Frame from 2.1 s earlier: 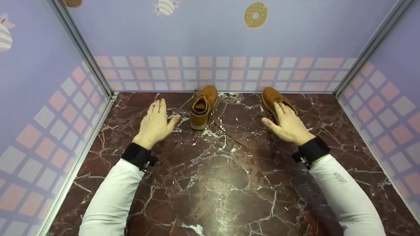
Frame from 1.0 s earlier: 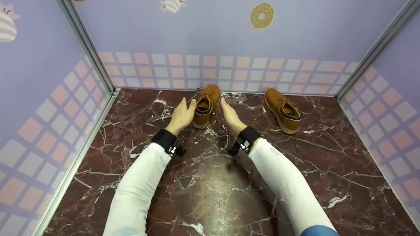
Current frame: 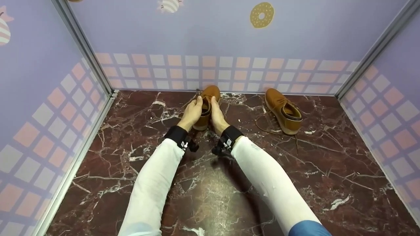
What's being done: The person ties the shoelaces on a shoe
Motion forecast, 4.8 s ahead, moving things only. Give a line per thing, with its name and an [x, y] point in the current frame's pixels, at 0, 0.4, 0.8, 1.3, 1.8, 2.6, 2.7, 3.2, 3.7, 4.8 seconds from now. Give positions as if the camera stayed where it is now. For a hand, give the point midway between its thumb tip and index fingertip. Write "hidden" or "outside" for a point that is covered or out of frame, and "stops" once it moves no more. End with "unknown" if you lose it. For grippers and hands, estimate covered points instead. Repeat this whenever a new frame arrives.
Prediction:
brown leather shoe: [207, 107] [206, 107] [207, 108] [209, 110] [210, 113] [217, 121] [218, 122] [223, 132] [227, 141] [227, 151]
brown shoelace: [208, 96] [208, 96] [208, 96] [210, 100] [211, 104] [217, 112] [218, 114] [224, 122] [227, 131] [228, 140]
left hand: [199, 96] [197, 95] [198, 96] [201, 100] [204, 105] [213, 113] [215, 116] [223, 128] [227, 140] [226, 151]

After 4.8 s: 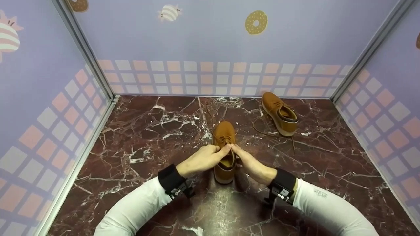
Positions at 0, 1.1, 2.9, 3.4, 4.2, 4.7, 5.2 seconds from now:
brown shoelace: [225, 140] [223, 142] [239, 146] [235, 140] [234, 139] [237, 133] [236, 131]
left hand: [224, 151] [212, 142] unknown
right hand: [227, 142] [234, 143] [234, 152] [234, 148] [243, 129] [240, 116] [232, 106]

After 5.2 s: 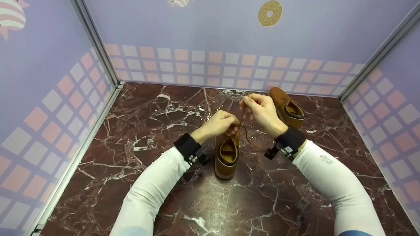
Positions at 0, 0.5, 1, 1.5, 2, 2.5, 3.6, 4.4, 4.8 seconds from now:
brown shoelace: [242, 125] [241, 128] [239, 125] [240, 127] [240, 125] [240, 124] [237, 123] [233, 128] [234, 129]
right hand: [240, 99] [221, 101] [236, 112] [245, 133] [247, 141] [240, 134] [237, 123] [232, 130] [233, 131]

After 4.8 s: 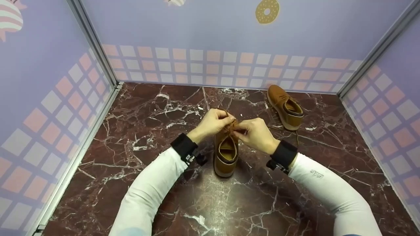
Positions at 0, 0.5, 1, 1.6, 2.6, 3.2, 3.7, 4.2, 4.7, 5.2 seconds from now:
brown shoelace: [233, 127] [235, 127] [236, 125] [237, 122] [228, 131] [228, 134] stops
left hand: [232, 118] [231, 118] [232, 119] [231, 117] [207, 101] [194, 108] [188, 115] [188, 117] [193, 112] [198, 113]
right hand: [232, 129] [235, 131] [232, 130] [240, 110] [261, 94] [276, 105] [274, 115] [275, 120] [269, 120] [264, 116]

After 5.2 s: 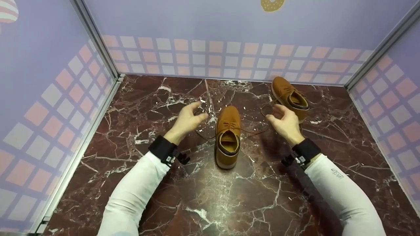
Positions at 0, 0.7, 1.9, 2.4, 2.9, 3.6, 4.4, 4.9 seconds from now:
brown shoelace: [229, 128] [229, 129] [230, 127] [231, 127] [231, 127] [233, 124] [236, 116] [228, 114]
left hand: [200, 106] [216, 130] [224, 119] [227, 117] stops
right hand: [268, 109] [240, 128] [240, 132] [240, 133] [247, 132] [257, 114] [238, 90] [217, 89]

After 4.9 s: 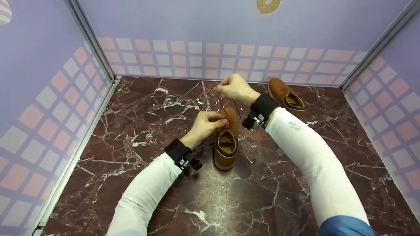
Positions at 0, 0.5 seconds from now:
brown shoelace: [226, 115] [215, 110]
right hand: [215, 90] [199, 90]

